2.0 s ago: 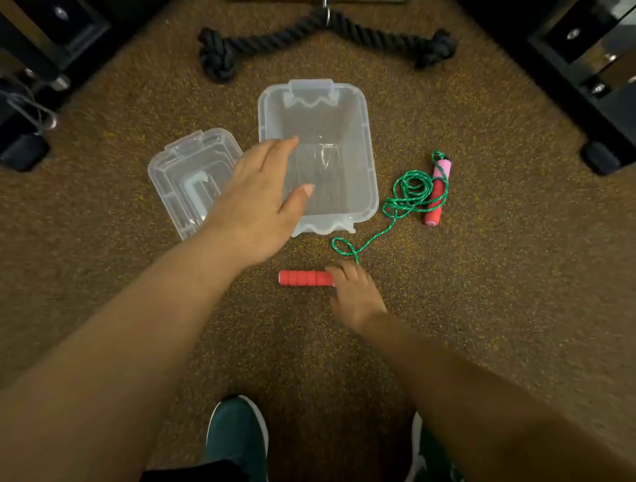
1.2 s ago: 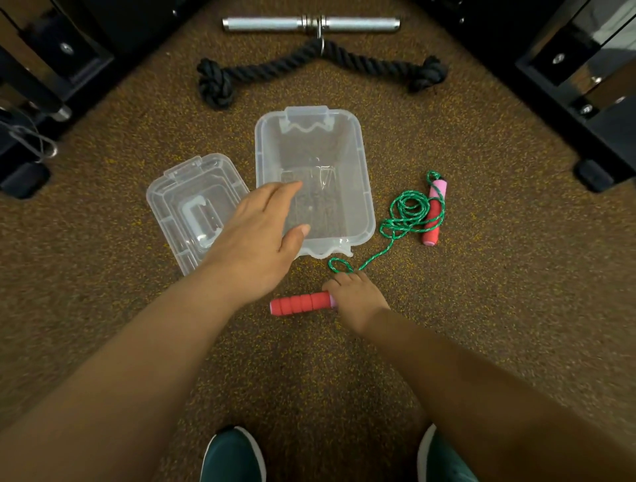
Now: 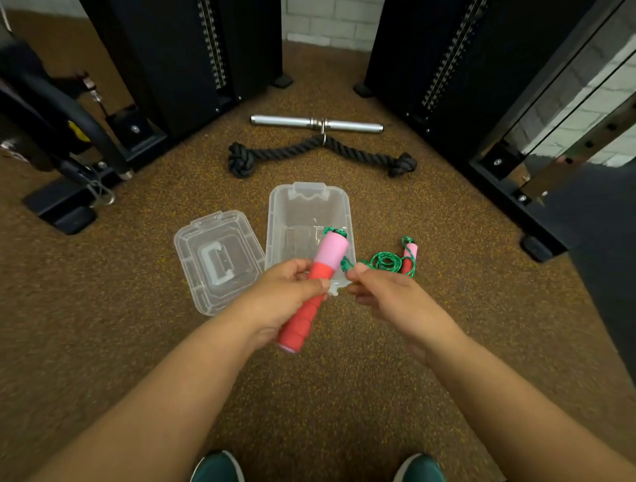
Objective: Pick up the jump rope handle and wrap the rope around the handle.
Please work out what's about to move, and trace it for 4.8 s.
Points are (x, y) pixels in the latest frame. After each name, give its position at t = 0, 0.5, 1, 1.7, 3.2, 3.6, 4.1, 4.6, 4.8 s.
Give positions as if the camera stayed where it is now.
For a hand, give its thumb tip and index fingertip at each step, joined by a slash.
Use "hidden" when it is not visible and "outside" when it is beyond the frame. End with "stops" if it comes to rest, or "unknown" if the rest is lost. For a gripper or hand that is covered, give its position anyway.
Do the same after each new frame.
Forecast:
green jump rope with red and pink handles: (328, 263) (330, 293) (316, 309) (309, 315) (330, 315) (309, 300) (297, 290) (326, 316) (321, 315)
left hand: (329, 286)/(328, 269) (295, 240)/(345, 277) (286, 226)/(344, 270) (314, 230)/(345, 240) (363, 273)/(375, 313) (303, 215)/(340, 236) (278, 219)/(323, 233) (348, 241)/(380, 327) (346, 253)/(371, 297)
right hand: (352, 267)/(340, 276) (315, 303)/(308, 289) (313, 331)/(296, 309) (308, 352)/(297, 337) (393, 223)/(382, 238) (333, 287)/(333, 299) (315, 312)/(329, 316) (361, 232)/(360, 252) (353, 249)/(350, 272)

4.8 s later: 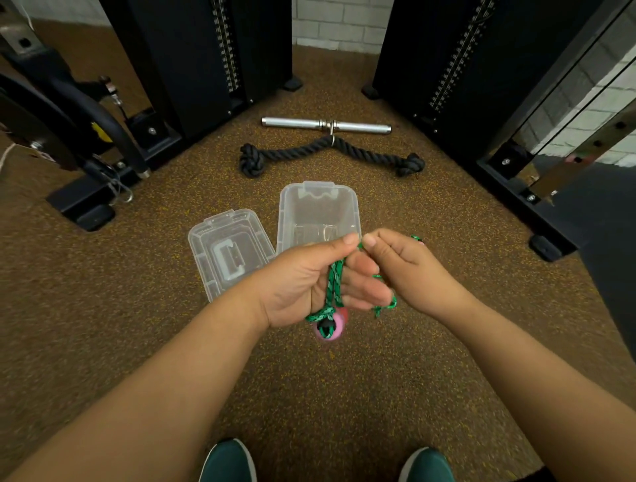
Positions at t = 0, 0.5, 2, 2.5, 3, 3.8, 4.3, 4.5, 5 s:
green jump rope with red and pink handles: (332, 301) (312, 270) (307, 264) (291, 253) (284, 250) (324, 278) (308, 258) (322, 283) (324, 275)
left hand: (356, 241)/(379, 280) (252, 190)/(321, 213) (292, 177)/(293, 212) (274, 175)/(271, 207) (267, 173)/(265, 204) (343, 207)/(349, 247) (304, 196)/(333, 197) (318, 203)/(373, 263) (327, 199)/(319, 246)
right hand: (362, 239)/(359, 261) (330, 293)/(340, 301) (370, 270)/(358, 279) (410, 224)/(408, 251) (448, 219)/(435, 213) (371, 227)/(360, 239) (325, 263)/(329, 281) (351, 223)/(352, 248) (365, 227)/(364, 256)

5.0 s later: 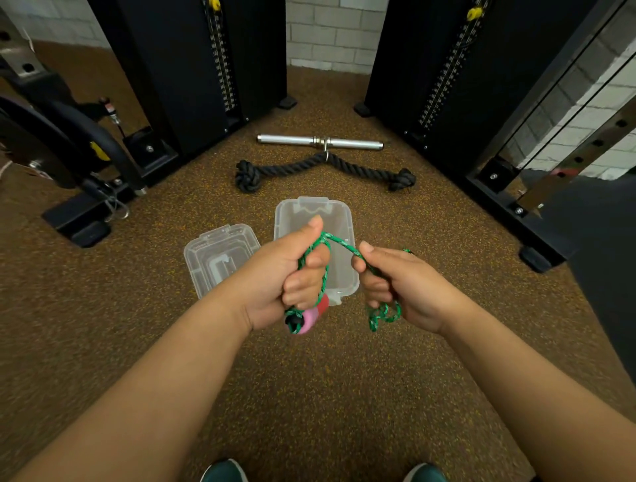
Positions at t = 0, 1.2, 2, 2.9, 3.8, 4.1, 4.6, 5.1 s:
green jump rope with red and pink handles: (318, 291) (302, 278) (302, 278) (331, 313) (279, 268) (270, 260) (310, 285) (295, 277)
left hand: (321, 218)/(313, 265) (299, 204)/(288, 248) (314, 219)/(342, 225) (344, 229)/(391, 324) (262, 187)/(266, 217) (243, 186)/(266, 197) (316, 224)/(354, 267) (287, 193)/(284, 235)
right hand: (358, 244)/(356, 272) (373, 270)/(361, 269) (353, 275)/(351, 290) (355, 241)/(359, 255) (368, 261)/(363, 266) (368, 257)/(367, 282) (350, 233)/(348, 261) (387, 223)/(386, 254)

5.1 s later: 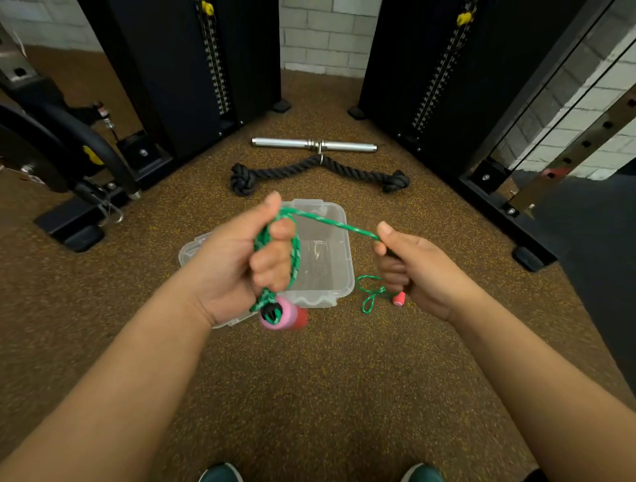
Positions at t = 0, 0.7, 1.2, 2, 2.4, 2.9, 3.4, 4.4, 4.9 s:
green jump rope with red and pink handles: (288, 278) (256, 259) (313, 303) (316, 319) (289, 256) (302, 286) (311, 315) (288, 279) (272, 258)
left hand: (280, 195)/(277, 236) (226, 179)/(229, 208) (342, 230)/(335, 278) (368, 292)/(376, 318) (277, 204)/(310, 191) (274, 203)/(344, 261) (358, 266)/(386, 302) (287, 198)/(281, 245) (242, 194)/(294, 208)
right hand: (379, 223)/(379, 254) (393, 238)/(379, 251) (346, 250)/(322, 245) (362, 226)/(358, 234) (323, 291)/(317, 307) (356, 228)/(349, 259) (357, 236)/(350, 257) (357, 243)/(350, 269) (304, 313)/(304, 336)

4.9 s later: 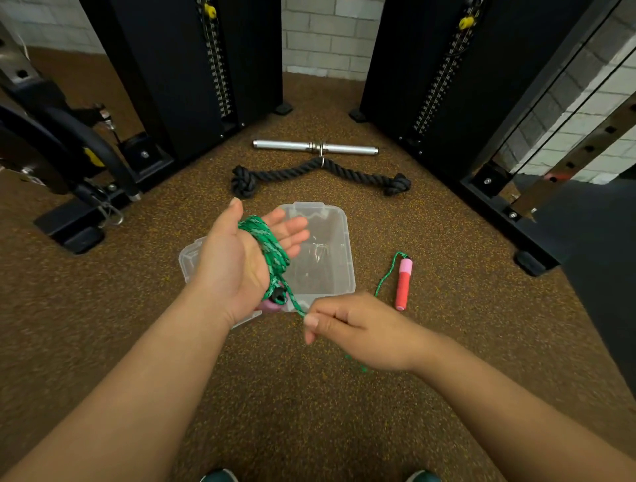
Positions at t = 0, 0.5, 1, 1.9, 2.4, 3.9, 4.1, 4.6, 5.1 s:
green jump rope with red and pink handles: (273, 263) (295, 307) (264, 270) (223, 263) (267, 278) (328, 312) (327, 317) (299, 283) (263, 262)
left hand: (243, 198)/(296, 212) (343, 265)/(347, 297) (259, 189)/(260, 219) (201, 188)/(205, 211) (273, 203)/(274, 231) (354, 252)/(388, 315) (368, 282)/(392, 307) (312, 215)/(320, 242) (242, 189)/(259, 206)
right hand: (305, 319)/(305, 342) (349, 240)/(354, 274) (396, 227)/(400, 255) (398, 282)/(391, 297) (377, 291)/(372, 254) (362, 231)/(364, 260) (355, 237)/(357, 268) (343, 265)/(341, 291) (348, 267)/(342, 292)

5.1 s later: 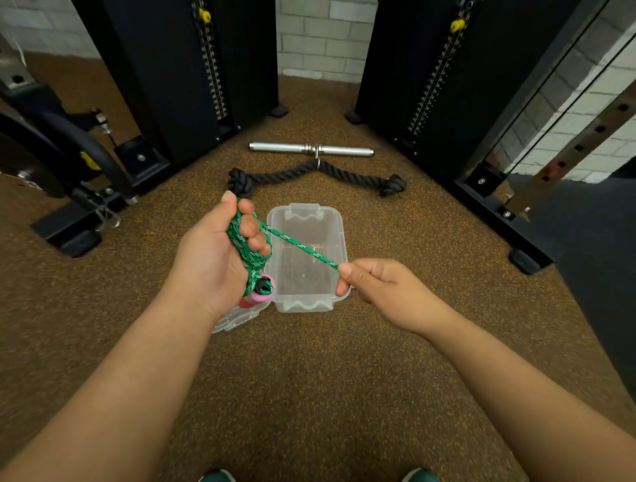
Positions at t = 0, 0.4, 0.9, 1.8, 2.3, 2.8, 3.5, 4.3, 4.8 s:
green jump rope with red and pink handles: (255, 261) (241, 256) (258, 251) (277, 266) (257, 261) (306, 312) (279, 268) (248, 257) (281, 268)
left hand: (235, 191)/(251, 207) (209, 187)/(224, 198) (235, 188)/(274, 194) (260, 184)/(265, 227) (228, 183)/(259, 194) (326, 238)/(350, 301) (268, 187)/(265, 229) (221, 187)/(251, 193) (266, 196)/(314, 233)
right hand: (340, 266)/(334, 291) (334, 285)/(322, 304) (303, 303)/(302, 325) (377, 246)/(369, 270) (329, 297)/(328, 318) (333, 262)/(335, 286) (362, 253)/(343, 263) (304, 306)/(310, 316) (312, 301)/(315, 302)

